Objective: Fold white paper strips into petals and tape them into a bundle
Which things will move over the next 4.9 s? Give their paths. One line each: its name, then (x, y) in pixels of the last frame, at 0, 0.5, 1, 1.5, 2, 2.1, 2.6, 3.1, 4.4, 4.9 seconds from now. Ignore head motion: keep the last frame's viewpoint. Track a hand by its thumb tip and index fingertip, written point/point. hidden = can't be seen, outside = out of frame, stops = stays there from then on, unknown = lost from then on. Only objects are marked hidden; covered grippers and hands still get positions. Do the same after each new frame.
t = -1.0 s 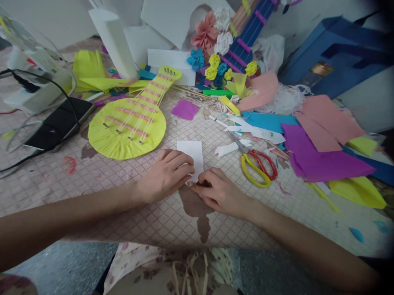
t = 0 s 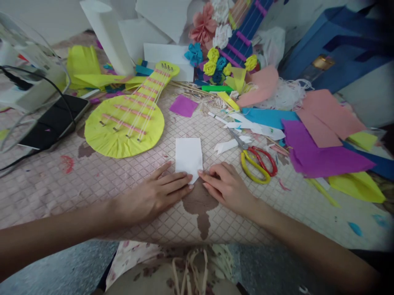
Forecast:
small white folded paper piece: (189, 158) (189, 158) (189, 160) (190, 165) (191, 162) (189, 154) (191, 160) (198, 164) stops
left hand: (174, 198)/(194, 191) (175, 201)/(192, 182) (173, 205)/(186, 178) (195, 155)/(206, 153) (194, 153)/(192, 149) (190, 147)/(188, 143) (183, 163)/(183, 157) (175, 185)/(189, 167) (192, 179)/(194, 181) (190, 184)/(193, 186)
right hand: (207, 185)/(199, 176) (202, 198)/(193, 187) (203, 195)/(193, 187) (224, 169)/(214, 165) (222, 172)/(211, 167) (223, 170)/(212, 166) (209, 181)/(205, 167) (211, 181)/(207, 184) (205, 181)/(207, 183) (208, 190)/(207, 190)

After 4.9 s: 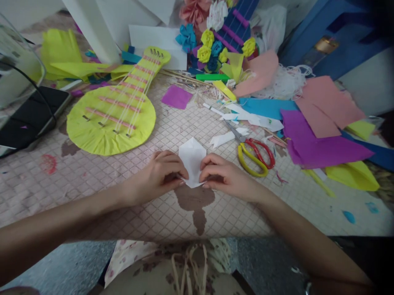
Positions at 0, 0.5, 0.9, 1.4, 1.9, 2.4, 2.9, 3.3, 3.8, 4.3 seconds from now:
left hand: (185, 180)/(187, 182) (184, 179)/(183, 181) (186, 175)/(188, 178) (186, 174)/(188, 175) (187, 174)/(187, 175) (187, 173)/(188, 174) (189, 174)/(188, 176) (186, 180)/(188, 176) (189, 188)/(189, 176) (183, 166)/(186, 169)
right hand: (203, 185)/(202, 185) (201, 181)/(202, 183) (204, 180)/(204, 181) (198, 175)/(200, 178) (199, 175)/(200, 176) (199, 175)/(199, 177) (199, 176)/(198, 178) (198, 181)/(195, 177) (193, 182)/(195, 177) (191, 182)/(195, 176)

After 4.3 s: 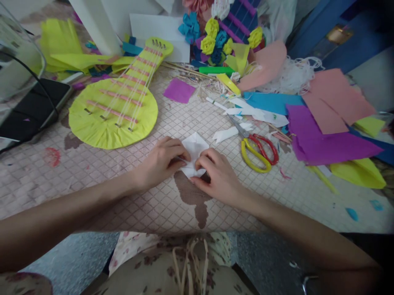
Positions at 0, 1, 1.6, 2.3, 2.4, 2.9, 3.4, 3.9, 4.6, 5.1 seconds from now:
left hand: (185, 161)/(188, 163) (194, 177)/(197, 176) (193, 175)/(195, 174) (192, 174)/(196, 176) (191, 171)/(196, 175) (190, 170)/(195, 173) (195, 174)/(197, 174) (196, 176)/(196, 173) (193, 170)/(195, 172) (195, 171)/(196, 173)
right hand: (193, 177)/(197, 171) (205, 173)/(201, 167) (203, 171)/(203, 172) (211, 166)/(206, 166) (208, 168)/(205, 166) (197, 178)/(199, 166) (209, 169)/(205, 164) (210, 166)/(205, 165) (202, 194)/(193, 187) (203, 194)/(193, 185)

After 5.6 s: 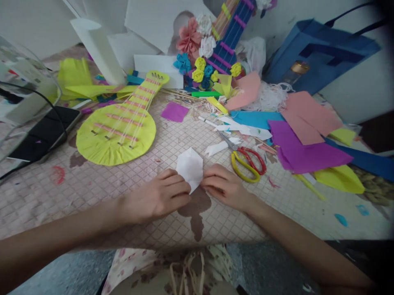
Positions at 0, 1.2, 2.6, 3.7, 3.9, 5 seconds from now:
small white folded paper piece: (190, 169) (180, 170) (176, 171) stops
left hand: (186, 200)/(188, 201) (156, 181)/(162, 180) (152, 181)/(161, 183) (161, 177)/(161, 179) stops
right hand: (206, 186)/(201, 186) (204, 179)/(197, 177) (198, 177)/(195, 180) (194, 177)/(193, 178) stops

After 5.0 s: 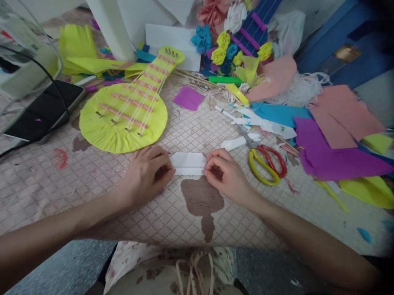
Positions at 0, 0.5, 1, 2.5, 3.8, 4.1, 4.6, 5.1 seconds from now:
left hand: (171, 169)/(169, 172) (172, 169)/(169, 171) (173, 168)/(168, 171) (173, 169)/(169, 170) (176, 169)/(171, 167) (166, 168)/(173, 170) (181, 171)/(172, 169) (168, 166)/(169, 166)

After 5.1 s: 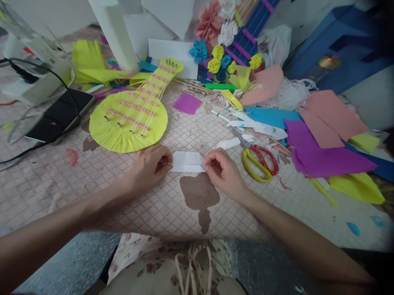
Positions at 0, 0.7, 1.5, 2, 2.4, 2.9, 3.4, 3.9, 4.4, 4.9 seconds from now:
small white folded paper piece: (187, 162) (186, 166) (190, 153) (188, 158) (190, 158) (190, 160) (192, 165) stops
left hand: (169, 164)/(169, 164) (201, 159)/(202, 159) (177, 150)/(179, 144) (166, 172)/(169, 160) (171, 168)/(175, 169) (171, 169)/(178, 166) (172, 171)/(177, 173) (174, 167)/(177, 168) (175, 166)/(176, 167) (177, 164)/(175, 167)
right hand: (211, 165)/(208, 165) (226, 159)/(222, 154) (206, 175)/(205, 172) (206, 171)/(204, 172) (211, 169)/(205, 171) (210, 167)/(205, 171) (211, 174)/(207, 177) (210, 172)/(209, 175) stops

